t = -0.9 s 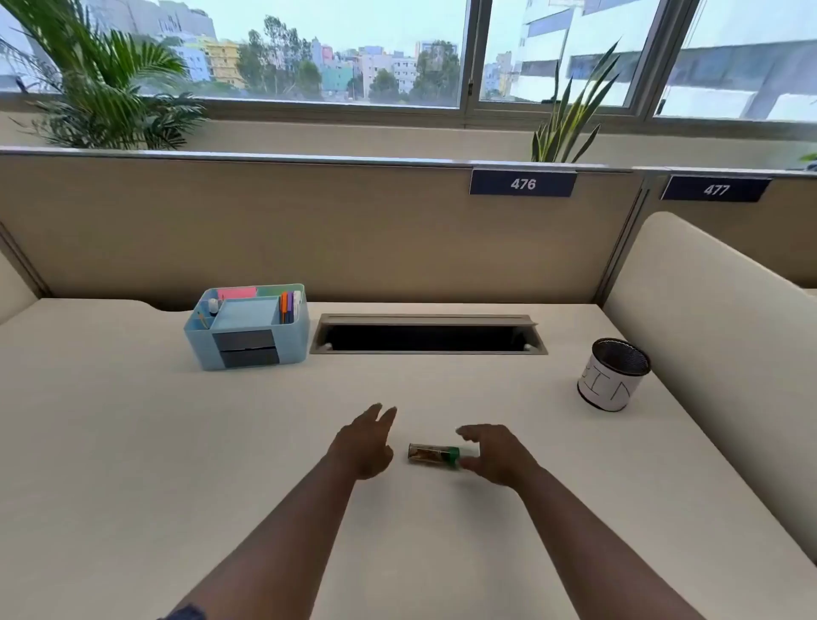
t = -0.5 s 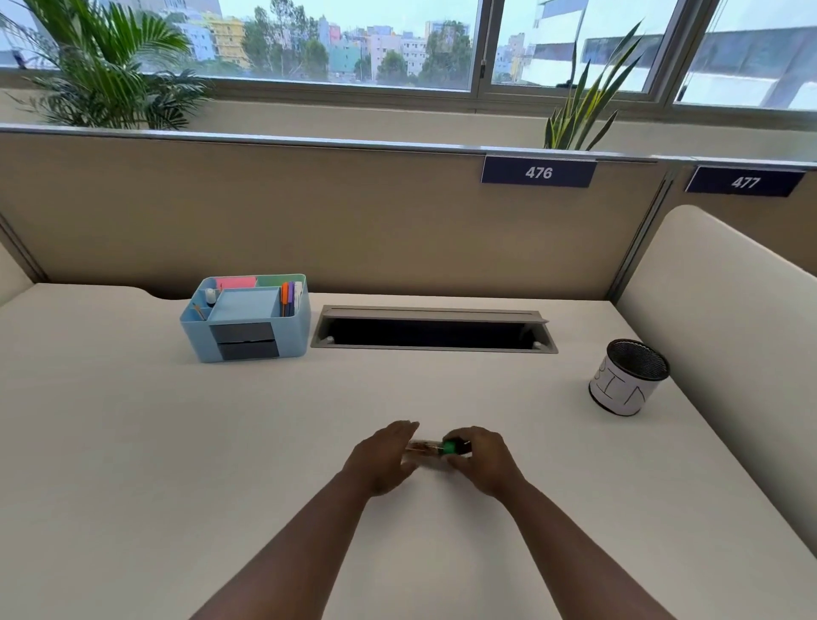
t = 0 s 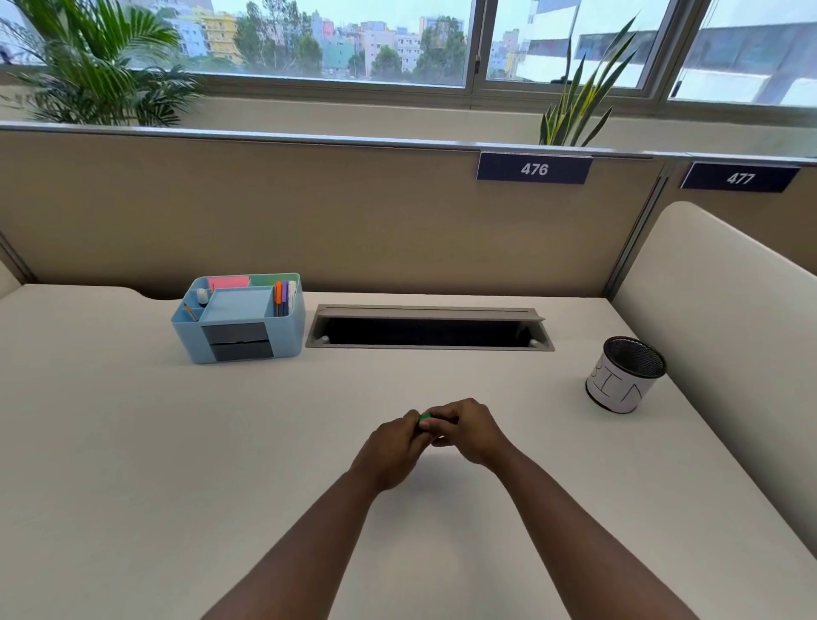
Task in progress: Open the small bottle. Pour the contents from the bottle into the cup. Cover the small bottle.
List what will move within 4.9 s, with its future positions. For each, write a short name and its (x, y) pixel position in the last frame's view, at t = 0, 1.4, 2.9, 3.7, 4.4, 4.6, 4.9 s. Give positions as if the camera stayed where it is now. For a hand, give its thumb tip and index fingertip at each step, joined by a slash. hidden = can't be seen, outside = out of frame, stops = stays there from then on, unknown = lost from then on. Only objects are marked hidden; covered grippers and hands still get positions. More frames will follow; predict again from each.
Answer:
small clear bottle: (419, 427) (403, 419) (656, 373) (658, 362) (550, 336) (505, 334) (460, 343)
green bottle cap: (425, 417) (462, 454) hidden (476, 458) stops
left hand: (429, 427)/(420, 436) (413, 431)/(410, 419) (592, 408)/(596, 365) (601, 400)/(625, 360) (553, 334)/(545, 334) (509, 329)/(498, 321) (468, 337)/(459, 327)
right hand: (422, 423)/(418, 426) (456, 466)/(453, 448) (669, 389)/(671, 379) (675, 362)/(679, 344) (572, 352)/(565, 353) (508, 403)/(507, 389) (475, 474)/(460, 444)

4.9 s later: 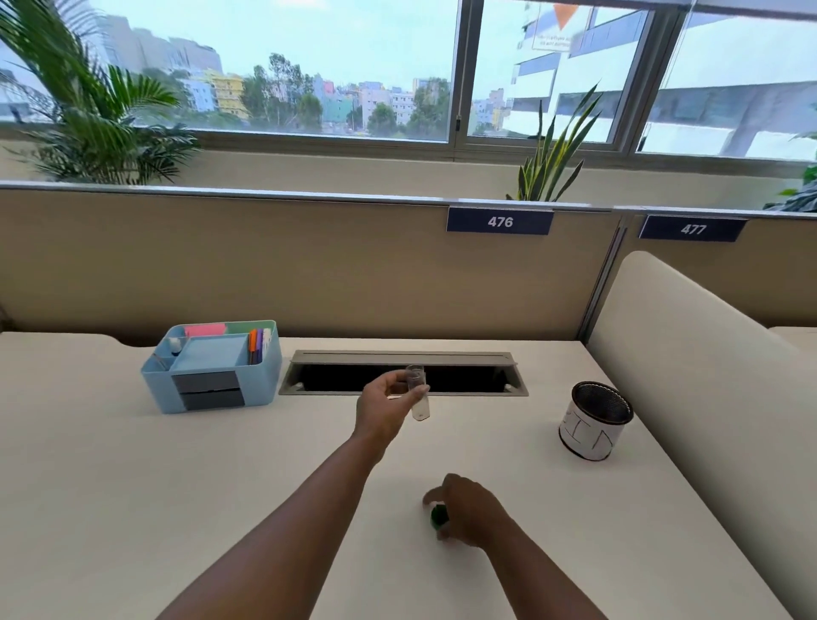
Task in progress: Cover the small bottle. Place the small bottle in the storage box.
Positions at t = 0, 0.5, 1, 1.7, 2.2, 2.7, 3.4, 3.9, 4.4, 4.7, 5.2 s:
small clear bottle: (419, 394) (396, 402) (389, 406) (382, 426) (384, 433) (375, 437) (330, 446) (266, 414) (210, 363) (178, 348) (166, 363)
green bottle cap: (439, 515) (429, 407) (390, 393) (387, 417) (397, 432) (388, 432) (350, 427) (287, 399) (230, 351) (195, 337) (169, 354)
left hand: (427, 387)/(419, 378) (403, 410)/(404, 401) (395, 411)/(402, 405) (385, 428)/(397, 442) (394, 445)/(396, 438) (390, 445)/(388, 438) (278, 460)/(255, 419) (164, 433)/(135, 392) (143, 409)/(142, 363) stops
right hand: (441, 530)/(427, 497) (420, 407)/(421, 398) (398, 395)/(396, 392) (394, 427)/(383, 401) (385, 421)/(393, 425) (387, 419)/(386, 429) (348, 434)/(350, 422) (280, 405)/(288, 391) (222, 355)/(230, 342) (188, 342)/(195, 328) (163, 357)/(162, 343)

